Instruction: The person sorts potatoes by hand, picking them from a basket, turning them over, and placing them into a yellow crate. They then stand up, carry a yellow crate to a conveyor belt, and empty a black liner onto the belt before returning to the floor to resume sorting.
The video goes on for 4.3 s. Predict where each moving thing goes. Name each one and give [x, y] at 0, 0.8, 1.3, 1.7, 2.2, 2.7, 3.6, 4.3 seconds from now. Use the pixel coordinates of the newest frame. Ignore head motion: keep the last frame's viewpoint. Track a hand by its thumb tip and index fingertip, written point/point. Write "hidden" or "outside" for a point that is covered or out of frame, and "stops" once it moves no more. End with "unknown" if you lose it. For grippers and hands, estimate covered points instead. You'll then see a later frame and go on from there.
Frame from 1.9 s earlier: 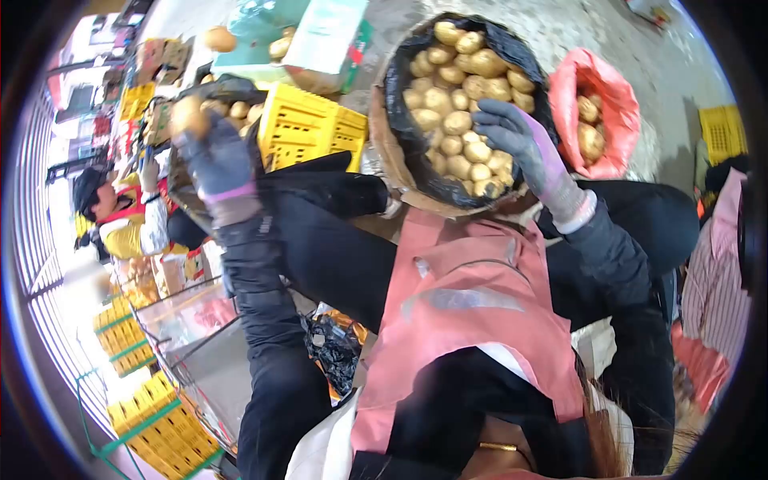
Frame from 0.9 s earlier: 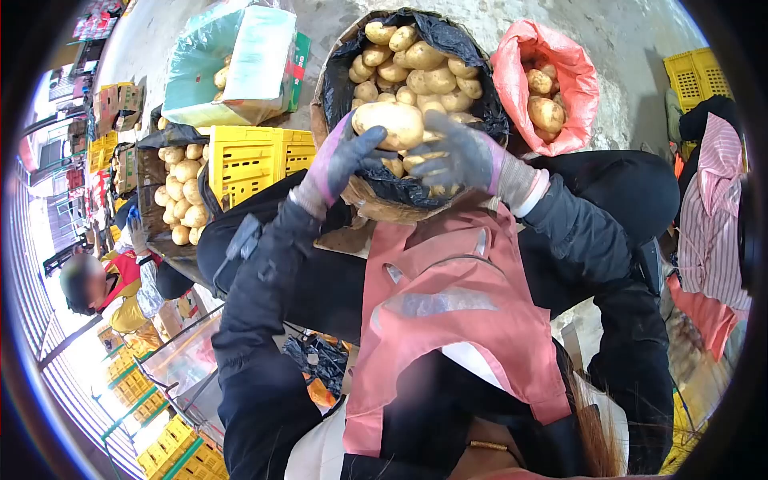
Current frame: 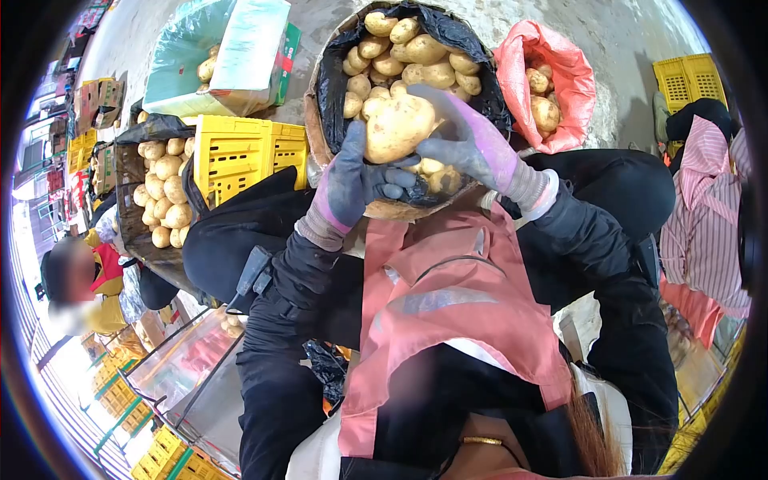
potato: [398, 127] [418, 155] [415, 156] [300, 128] hidden hidden hidden hidden
left hand: [352, 125]/[393, 129] [428, 173]/[415, 124] [389, 143]/[403, 126] [289, 135]/[290, 119] [383, 112]/[375, 86] [403, 113]/[402, 99] [342, 92]/[334, 75] [420, 159]/[395, 103]
right hand: [420, 148]/[415, 93] [436, 127]/[433, 128] [430, 158]/[421, 127] [456, 113]/[439, 117] [478, 80]/[458, 81] [447, 109]/[421, 115] [447, 108]/[435, 93] [442, 117]/[416, 116]

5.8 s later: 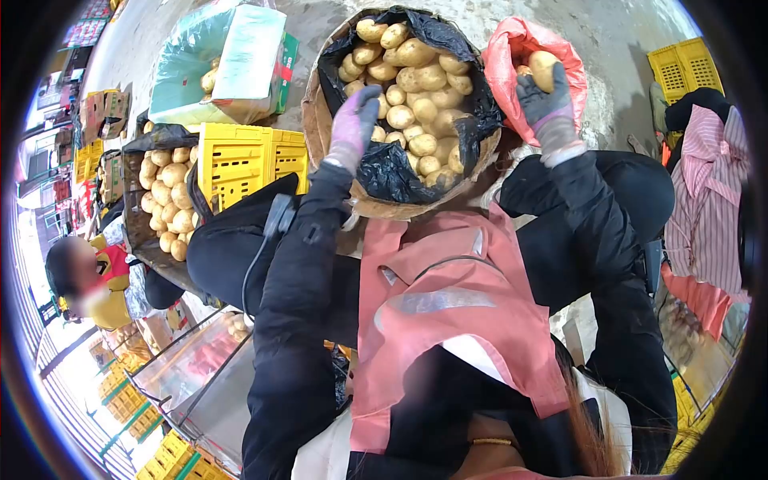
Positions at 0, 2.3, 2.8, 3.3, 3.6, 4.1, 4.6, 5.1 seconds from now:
potato: hidden hidden hidden [385, 93] [392, 123] [282, 113] hidden hidden
left hand: [381, 104]/[377, 89] [163, 174]/[188, 136] [382, 143]/[367, 126] [391, 104]/[374, 73] [392, 134]/[371, 98] [275, 136]/[272, 115] [409, 126]/[408, 107] [379, 106]/[385, 96]
right hand: [549, 65]/[526, 68] [480, 70]/[458, 66] [469, 74]/[450, 72] [432, 91]/[411, 95] [430, 120]/[406, 110] [441, 123]/[429, 92] [534, 47]/[524, 33] [438, 98]/[429, 93]

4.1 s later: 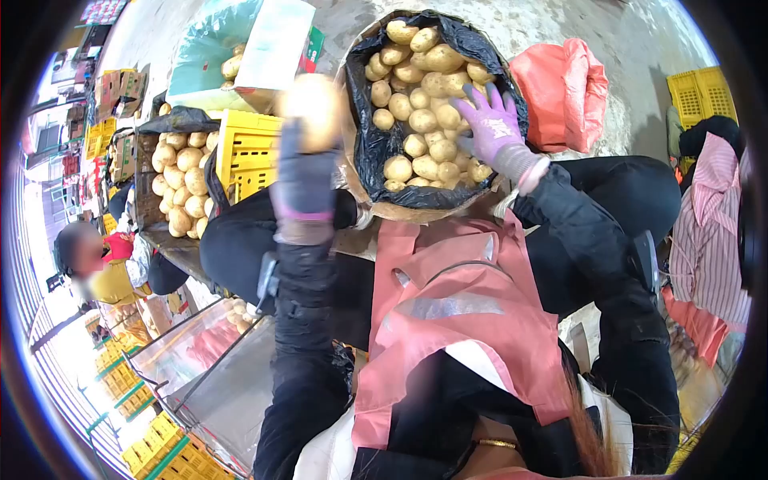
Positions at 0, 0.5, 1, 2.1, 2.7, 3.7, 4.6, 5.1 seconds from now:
potato: hidden hidden hidden hidden [479, 111] [513, 108] [469, 176] [467, 142]
potato: hidden hidden hidden hidden hidden [495, 75] [427, 147] hidden
potato: hidden hidden hidden hidden hidden hidden [417, 199] [255, 295]
left hand: [305, 131]/[300, 109] [431, 131]/[431, 112] [411, 111]/[415, 100] [430, 116]/[428, 108] [422, 108]/[409, 101] [444, 151]/[427, 127] [400, 153]/[419, 138] [293, 156]/[286, 140]
right hand: [467, 132]/[457, 101] [564, 66]/[556, 52] [470, 109]/[459, 102] [494, 86]/[481, 69] [487, 97]/[467, 92] [519, 62]/[491, 67] [450, 131]/[441, 127] [465, 136]/[453, 115]

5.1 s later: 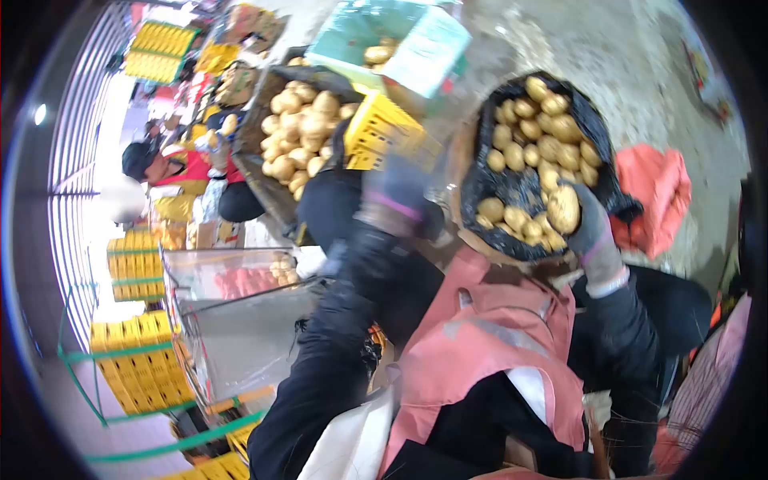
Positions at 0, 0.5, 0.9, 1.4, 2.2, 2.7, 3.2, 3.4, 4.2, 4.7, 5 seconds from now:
potato: [346, 251] [216, 260] hidden hidden hidden hidden hidden hidden hidden hidden hidden
potato: hidden hidden hidden hidden [586, 181] [509, 152] hidden hidden hidden hidden hidden
potato: hidden hidden hidden hidden hidden hidden hidden hidden [537, 185] [529, 201] [346, 127]
left hand: [429, 156]/[425, 141] [209, 265]/[212, 249] [188, 266]/[195, 230] [545, 232]/[540, 214] [537, 164]/[534, 146] [487, 153]/[511, 145] [150, 323]/[142, 321] [172, 246]/[164, 231] [549, 186]/[546, 171] [512, 200]/[516, 185] [326, 135]/[355, 120]
right hand: [563, 203]/[561, 181] [561, 193]/[542, 175] [572, 174]/[553, 160] [614, 171]/[599, 155] [584, 187]/[586, 167] [562, 182]/[557, 161] [576, 179]/[565, 161] [578, 168]/[564, 154] [600, 179]/[589, 168] [531, 220]/[541, 179] [560, 193]/[553, 174]

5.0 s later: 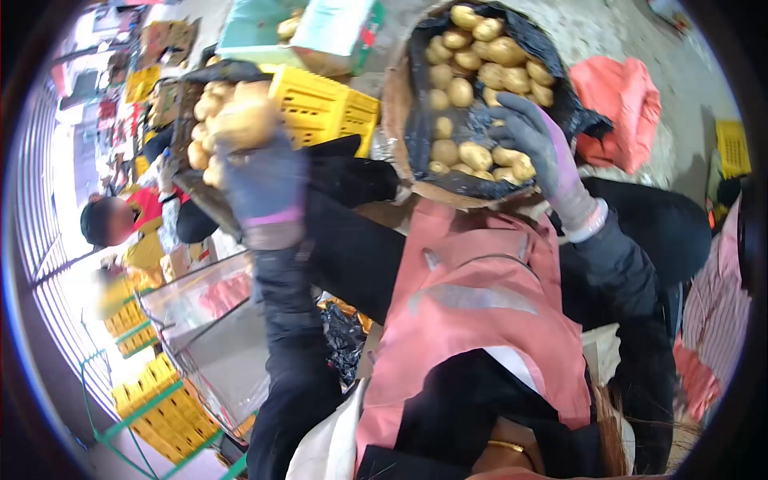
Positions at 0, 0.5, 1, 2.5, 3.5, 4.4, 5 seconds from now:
potato: hidden hidden hidden hidden hidden [524, 139] [519, 112]
left hand: [227, 135]/[255, 107] [479, 160]/[488, 148] [491, 137]/[490, 95] [446, 148]/[451, 143] [309, 106]/[301, 86] [487, 108]/[482, 106] [472, 117]/[472, 91]
right hand: [513, 121]/[500, 101] [552, 88]/[539, 73] [530, 109]/[509, 106] [560, 95]/[537, 80] [530, 111]/[512, 96] [533, 126]/[529, 108] [523, 106]/[511, 97]

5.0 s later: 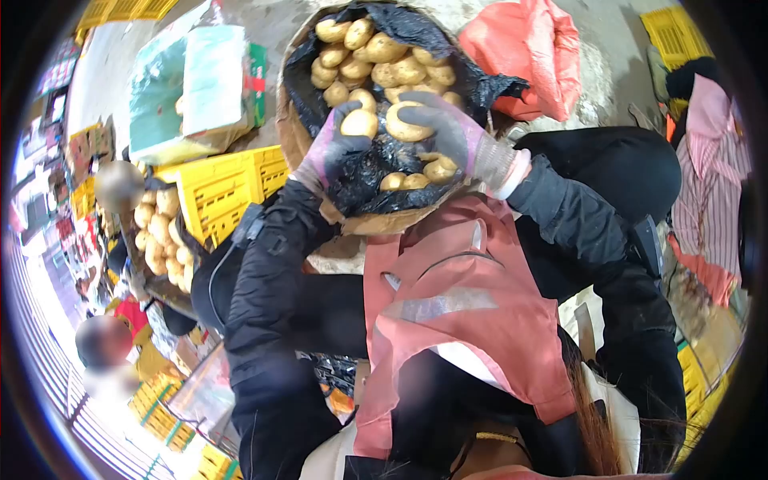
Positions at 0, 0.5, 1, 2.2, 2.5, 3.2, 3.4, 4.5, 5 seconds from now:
potato: [409, 120] [369, 176] hidden hidden hidden hidden hidden hidden hidden
potato: [359, 125] [377, 230] [133, 252] hidden hidden hidden hidden hidden hidden
potato: hidden hidden hidden [390, 140] [372, 185] [126, 285] hidden hidden hidden
potato: hidden hidden hidden hidden hidden hidden hidden [460, 88] [441, 104]
left hand: [370, 139]/[362, 110] [367, 186]/[395, 164] [143, 253]/[128, 240] [389, 166]/[375, 113] [396, 207]/[348, 149] [121, 273]/[106, 264] [199, 197]/[188, 175] [464, 165]/[462, 126] [462, 151]/[437, 122]
right hand: [409, 115]/[397, 105] [384, 184]/[369, 150] [410, 92]/[390, 99] [412, 128]/[394, 126] [381, 189]/[371, 147] [440, 78]/[415, 75] [431, 77]/[407, 73] [468, 66]/[436, 52] [431, 133]/[426, 71]

